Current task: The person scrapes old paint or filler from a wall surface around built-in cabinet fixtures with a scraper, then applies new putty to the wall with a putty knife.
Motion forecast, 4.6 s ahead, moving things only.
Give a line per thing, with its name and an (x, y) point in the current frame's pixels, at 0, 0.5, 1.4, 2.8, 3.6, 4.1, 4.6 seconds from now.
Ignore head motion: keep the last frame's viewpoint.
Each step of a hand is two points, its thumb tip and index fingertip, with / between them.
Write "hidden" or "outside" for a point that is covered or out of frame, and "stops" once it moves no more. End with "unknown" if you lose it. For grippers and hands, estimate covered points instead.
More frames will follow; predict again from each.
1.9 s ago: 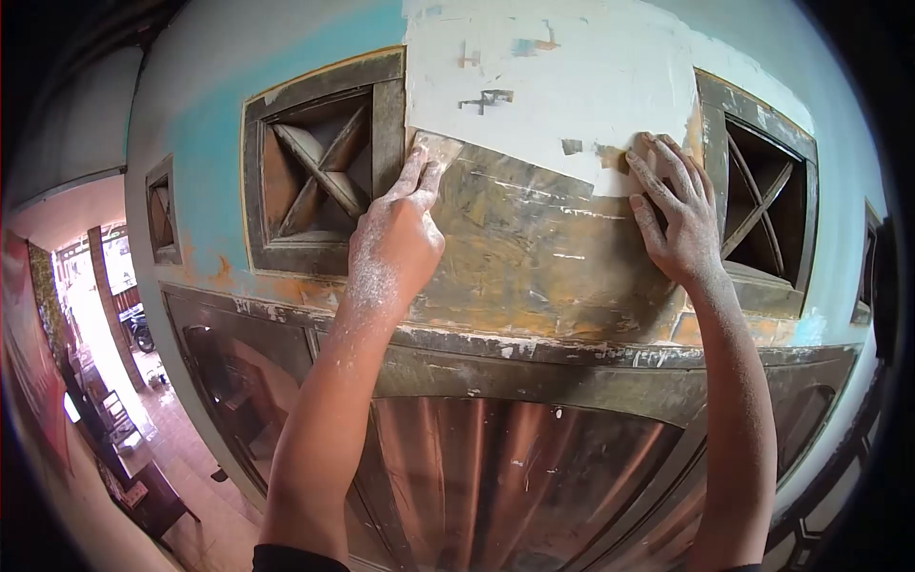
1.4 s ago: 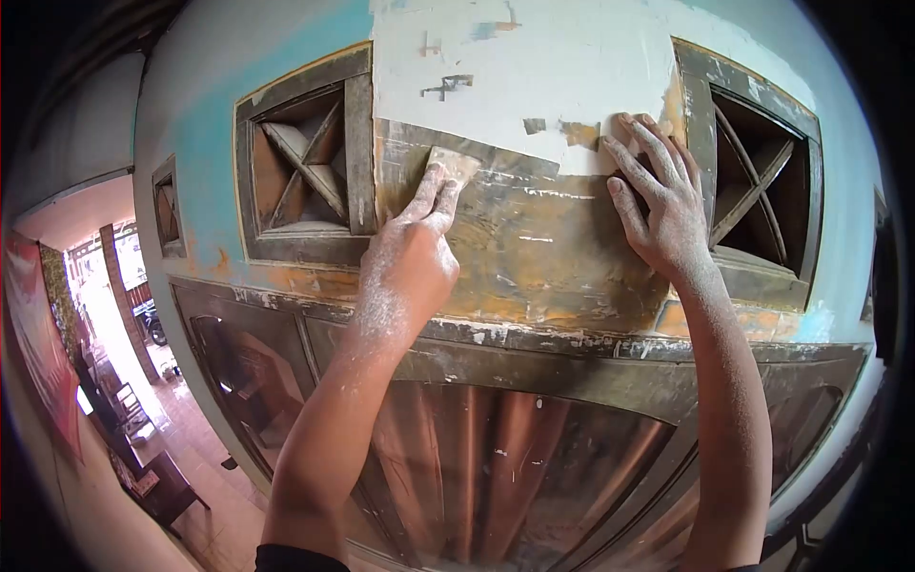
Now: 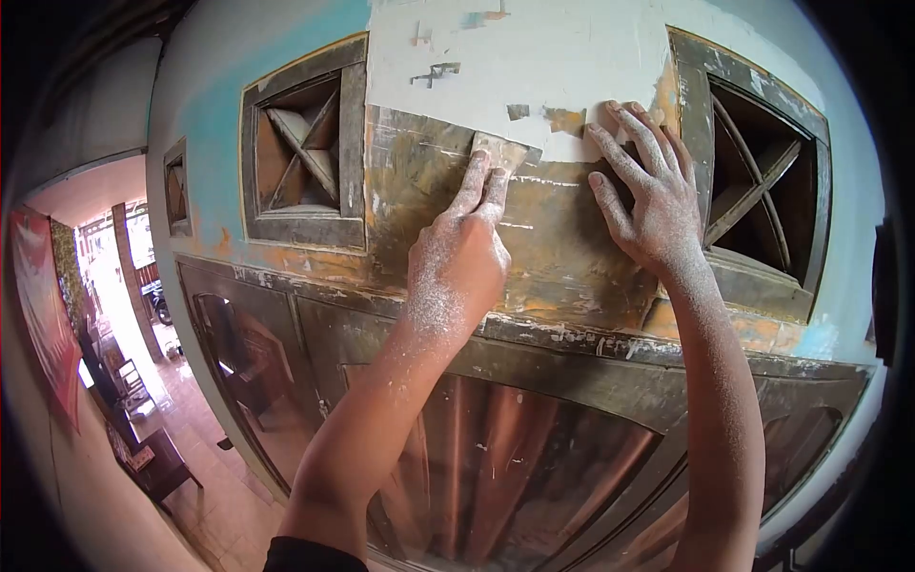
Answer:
metal putty knife scraper: (497, 156) (505, 172) (519, 164) (554, 202) (590, 192) stops
left hand: (479, 235)/(493, 168) (486, 245)/(500, 188) (508, 247)/(511, 177) (537, 231)/(547, 187) (467, 195)/(462, 142) (462, 196)/(461, 152) (461, 195)/(460, 152)

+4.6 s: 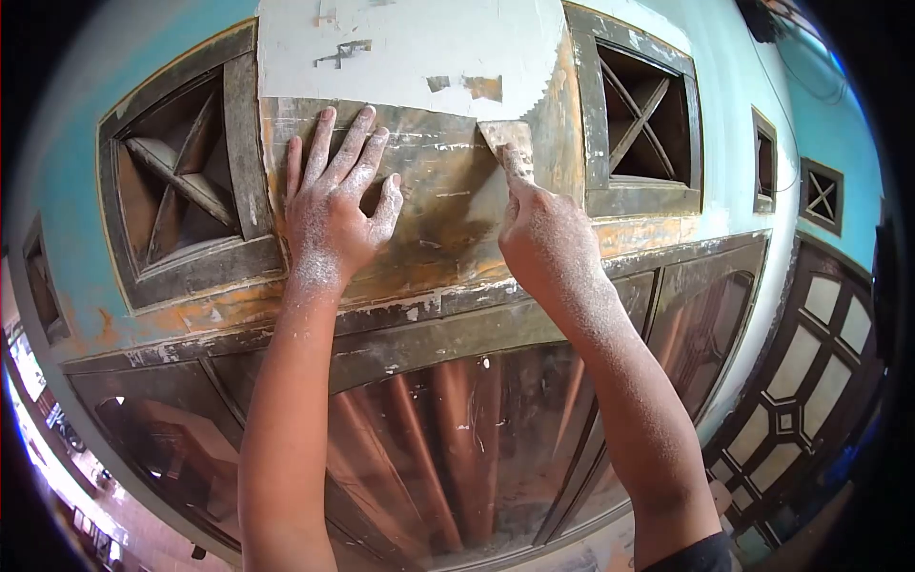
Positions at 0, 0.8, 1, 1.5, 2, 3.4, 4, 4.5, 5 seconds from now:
metal putty knife scraper: (512, 144) (509, 144) (510, 142) (518, 144) (525, 138) (549, 122) (557, 113) (559, 107) (564, 100)
right hand: (518, 202)/(514, 168) (514, 193)/(514, 197) (518, 201)/(513, 185) (529, 187)/(523, 191) (544, 184)/(541, 186) (572, 161)/(570, 155) (586, 148)/(579, 153) (592, 142)/(585, 139) (601, 128)/(592, 129)

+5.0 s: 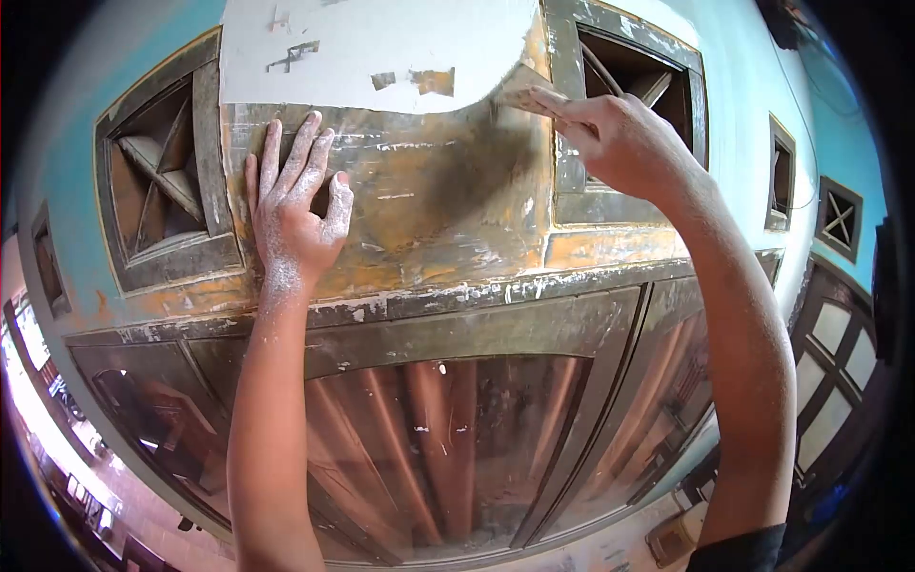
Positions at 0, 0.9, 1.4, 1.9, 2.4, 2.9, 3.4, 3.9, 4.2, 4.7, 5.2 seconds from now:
metal putty knife scraper: (529, 92) (542, 70) (547, 69) (536, 84) (529, 80) (530, 67) (531, 52) (532, 44) (534, 36) (539, 28) (540, 21)
right hand: (570, 123)/(564, 124) (574, 93)/(573, 83) (582, 99)/(586, 99) (548, 123)/(547, 118) (525, 129)/(531, 97) (522, 115)/(525, 90) (528, 94)/(525, 88) (532, 80)/(531, 68) (535, 69)/(533, 64) (537, 62)/(537, 53) (540, 51)/(540, 44)

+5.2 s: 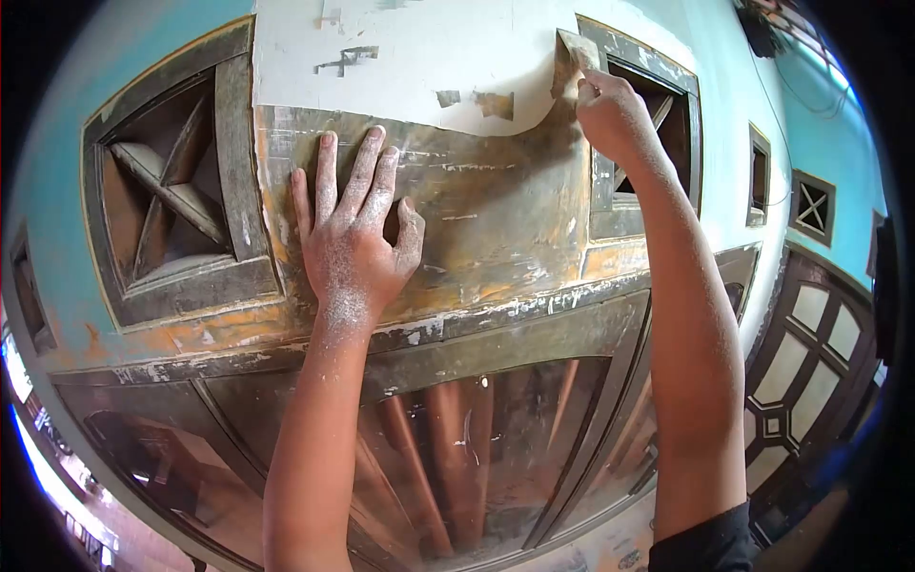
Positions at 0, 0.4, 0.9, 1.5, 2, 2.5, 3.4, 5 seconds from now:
metal putty knife scraper: (582, 53) (582, 39) (582, 27) (582, 26) (582, 21) (586, 21) stops
right hand: (583, 82)/(577, 73) (583, 72)/(575, 71) (585, 72)/(577, 67) (586, 68)/(580, 64) (587, 58)/(583, 51) (589, 54)/(584, 45) (590, 57)/(579, 40) (593, 36)/(580, 16)

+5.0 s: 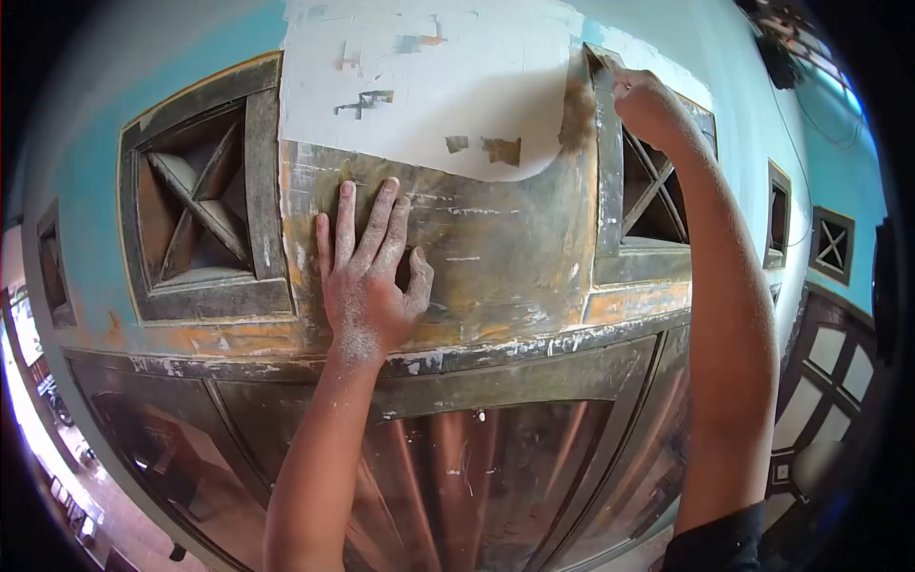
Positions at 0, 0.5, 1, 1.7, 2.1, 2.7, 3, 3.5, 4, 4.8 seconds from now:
metal putty knife scraper: (606, 61) (592, 41) (589, 29) (600, 54) (590, 35) (595, 40) (606, 59) (614, 62) (623, 66) (627, 51)
right hand: (606, 77)/(594, 56) (593, 71)/(590, 68) (588, 55)/(581, 45) (599, 84)/(600, 78) (587, 56)/(581, 45) (595, 67)/(593, 64) (606, 90)/(604, 86) (622, 100)/(616, 92) (620, 85)/(617, 79) (639, 87)/(628, 73)

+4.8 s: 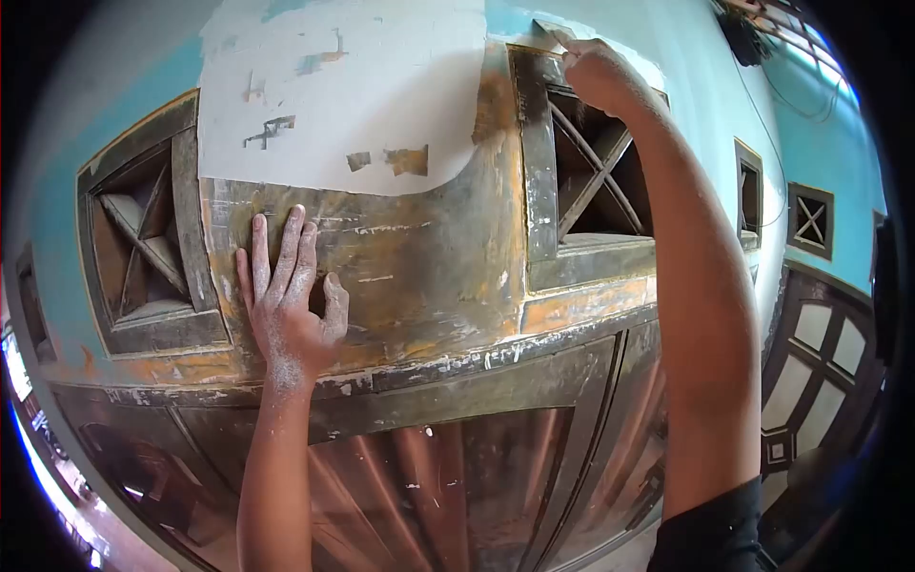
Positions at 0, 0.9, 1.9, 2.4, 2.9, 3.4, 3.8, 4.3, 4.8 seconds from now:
metal putty knife scraper: (558, 34) (542, 29) (544, 54) (557, 57) (569, 61) (573, 56) (576, 59) (578, 52) (582, 45)
right hand: (572, 72)/(561, 58) (549, 56)/(547, 52) (548, 79)/(548, 75) (557, 77)/(558, 79) (572, 78)/(567, 68) (581, 79)/(573, 81) (588, 80)/(581, 79) (586, 75)/(582, 72) (587, 64)/(581, 57)

